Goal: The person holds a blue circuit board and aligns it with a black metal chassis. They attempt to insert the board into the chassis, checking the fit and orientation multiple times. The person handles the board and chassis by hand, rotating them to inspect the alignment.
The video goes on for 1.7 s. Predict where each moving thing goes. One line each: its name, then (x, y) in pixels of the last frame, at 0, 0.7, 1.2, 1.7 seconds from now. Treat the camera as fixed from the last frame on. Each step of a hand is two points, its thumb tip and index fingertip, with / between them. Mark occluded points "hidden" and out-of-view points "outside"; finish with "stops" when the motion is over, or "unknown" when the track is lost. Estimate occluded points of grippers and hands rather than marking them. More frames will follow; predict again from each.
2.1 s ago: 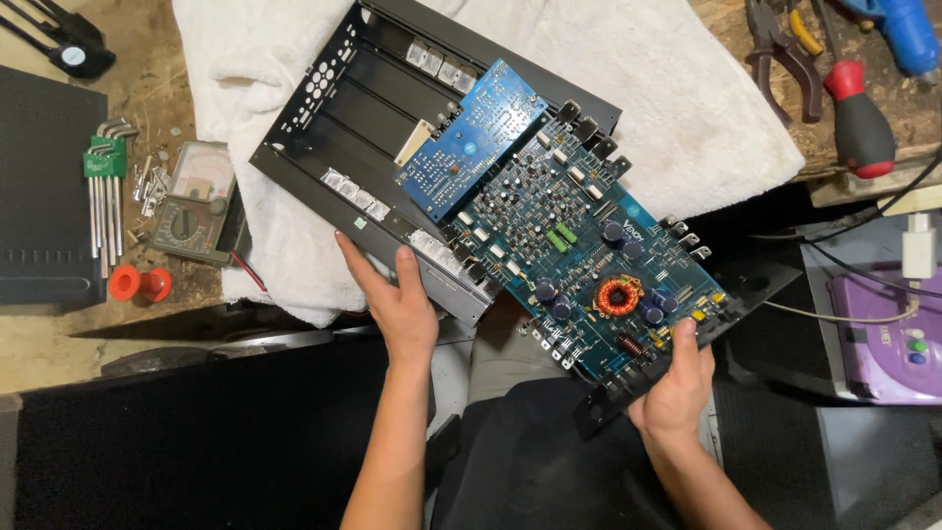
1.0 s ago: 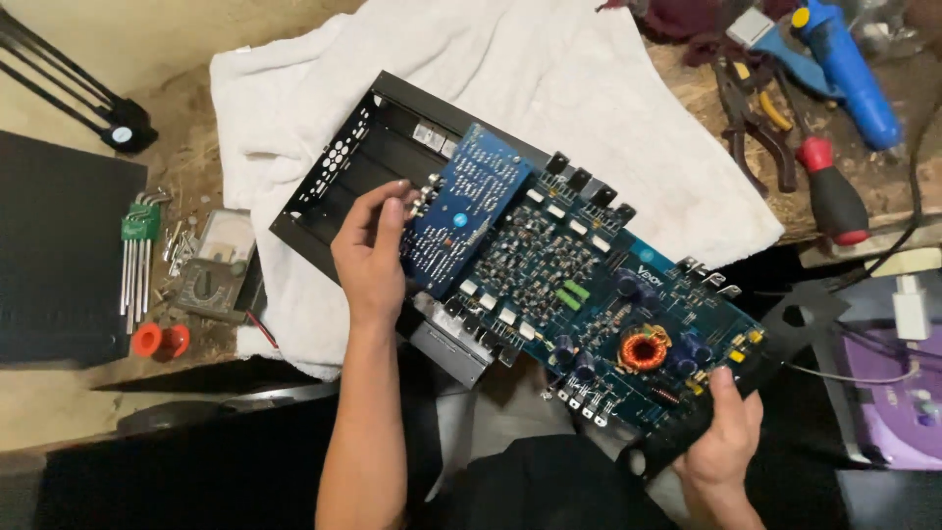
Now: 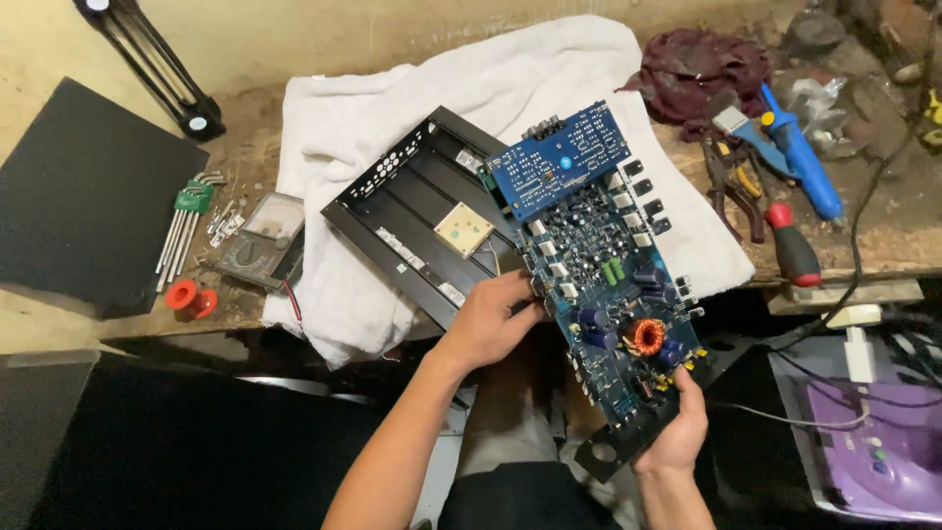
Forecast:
blue circuit board: (603, 272) (589, 249) (685, 319) (695, 340)
left hand: (546, 304)/(548, 309) (532, 284)/(528, 289) (493, 294)/(494, 291) (549, 364)/(557, 346)
right hand: (681, 367)/(650, 346) (659, 347)/(631, 327) (767, 415)/(759, 405) (774, 441)/(760, 435)

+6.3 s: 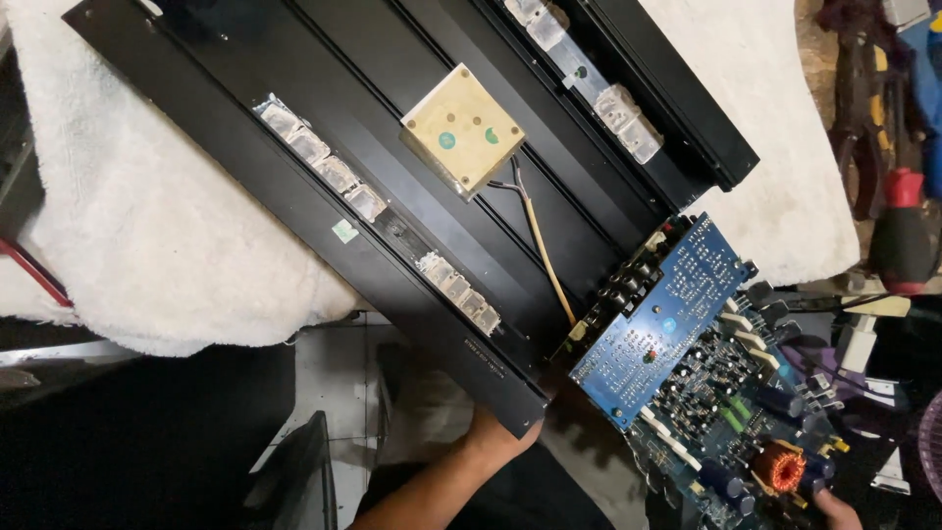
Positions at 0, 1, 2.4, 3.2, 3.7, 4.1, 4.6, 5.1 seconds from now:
blue circuit board: hidden (722, 405) (675, 352) (672, 352) (737, 391) (729, 378) (731, 377) (743, 386)
black metal chassis: hidden (456, 134) (442, 128) (496, 140) stops

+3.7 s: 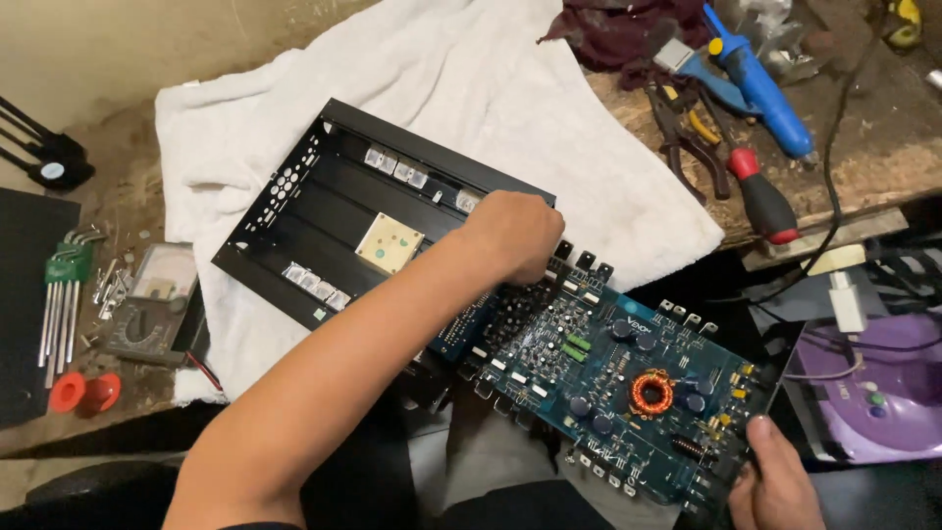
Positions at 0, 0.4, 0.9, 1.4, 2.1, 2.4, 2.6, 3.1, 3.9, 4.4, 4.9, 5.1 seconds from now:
blue circuit board: (586, 350) (585, 343) (583, 342) (586, 344) (593, 347) (585, 348) (578, 345) (583, 356) (578, 329) stops
left hand: (524, 243)/(534, 242) (508, 229)/(538, 228) (515, 238)/(547, 236) (539, 254)/(593, 241) (621, 290)/(650, 262) (657, 312)/(686, 294) (654, 312)/(684, 290) (673, 319)/(715, 302) (612, 437)/(611, 370) (623, 444)/(624, 373) (639, 469)/(628, 380) (652, 465)/(638, 379)
right hand: (764, 412)/(725, 405) (759, 400)/(724, 391) (759, 399)/(731, 406) (757, 394)/(715, 388) (757, 394)/(715, 382) (751, 398)/(716, 381) (737, 395)/(704, 373) (739, 395)/(708, 374) (751, 380)/(711, 385) (749, 380)/(707, 373) stops

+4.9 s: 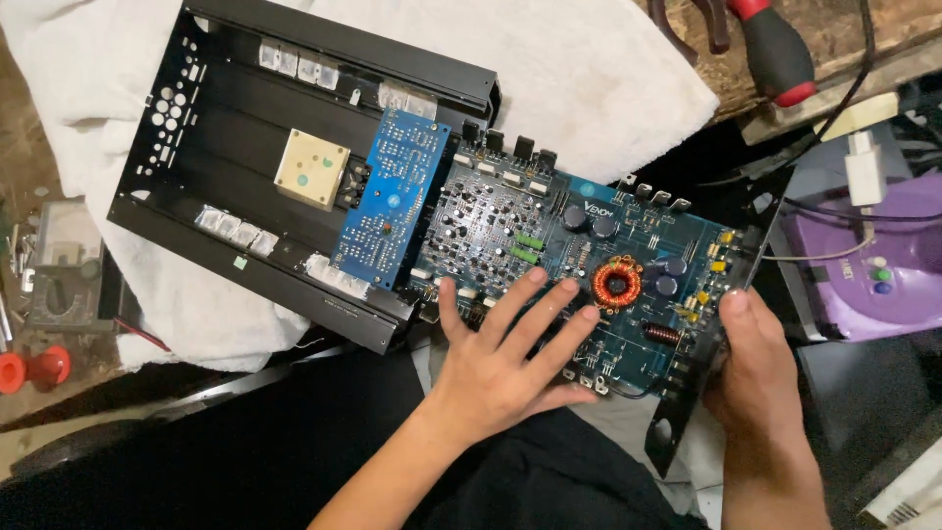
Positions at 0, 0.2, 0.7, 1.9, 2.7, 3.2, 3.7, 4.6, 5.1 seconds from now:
blue circuit board: (539, 247) (540, 250) (539, 250) (525, 257) (503, 272) (483, 309) (496, 348) (522, 246) (535, 236)
left hand: (611, 398)/(594, 309) (623, 398)/(604, 308) (481, 378)/(477, 376) (463, 342)/(460, 350) (478, 315)/(490, 312) (443, 320)/(483, 302) (503, 264)/(526, 272) (484, 300)/(487, 286) (494, 301)/(499, 294)
right hand: (737, 291)/(694, 279) (737, 292)/(694, 284) (740, 292)/(708, 311) (709, 302)/(702, 302) (612, 369)/(626, 288) (567, 444)/(597, 355) outside/(597, 461) (675, 323)/(668, 282) (707, 295)/(694, 279)

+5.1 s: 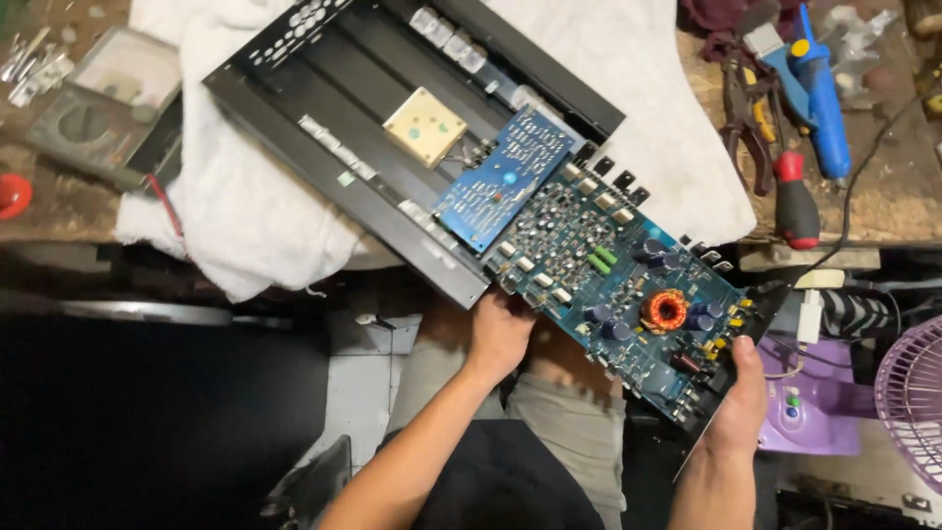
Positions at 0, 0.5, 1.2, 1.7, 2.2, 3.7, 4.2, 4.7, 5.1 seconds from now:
left hand: (534, 309)/(539, 304) (549, 331)/(538, 307) (584, 158)/(597, 155) (583, 158)/(595, 162) (603, 207)/(605, 190) (535, 351)/(496, 287) (522, 336)/(498, 278) (522, 337)/(499, 279) (541, 372)/(526, 303)
right hand: (743, 343)/(722, 333) (741, 342)/(712, 335) (737, 340)/(710, 321) (740, 338)/(716, 331) (742, 335)/(716, 334) (738, 330)/(706, 306) unknown

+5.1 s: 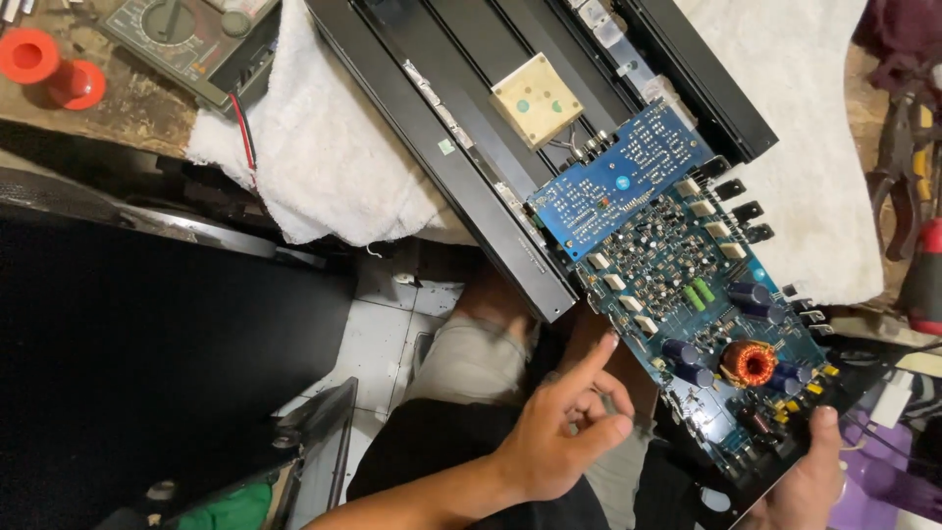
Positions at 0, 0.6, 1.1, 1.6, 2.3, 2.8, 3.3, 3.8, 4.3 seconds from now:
blue circuit board: (692, 294) (691, 292) (692, 291) (682, 285) (679, 303) (664, 309) (689, 294) stops
left hand: (622, 420)/(613, 333) (602, 391)/(578, 300) (607, 395)/(592, 332) (618, 338)/(607, 321) (610, 346)/(595, 355) (598, 356)/(596, 348) (625, 324)/(631, 328) (629, 329)/(639, 328) (625, 321)/(624, 325)
right hand: (824, 407)/(802, 393) (824, 409)/(799, 400) (853, 424)/(814, 396) (840, 420)/(779, 379) (778, 426)/(754, 364) (775, 444)/(773, 385) (806, 435)/(771, 372) (821, 430)/(778, 368) (819, 428)/(768, 363)

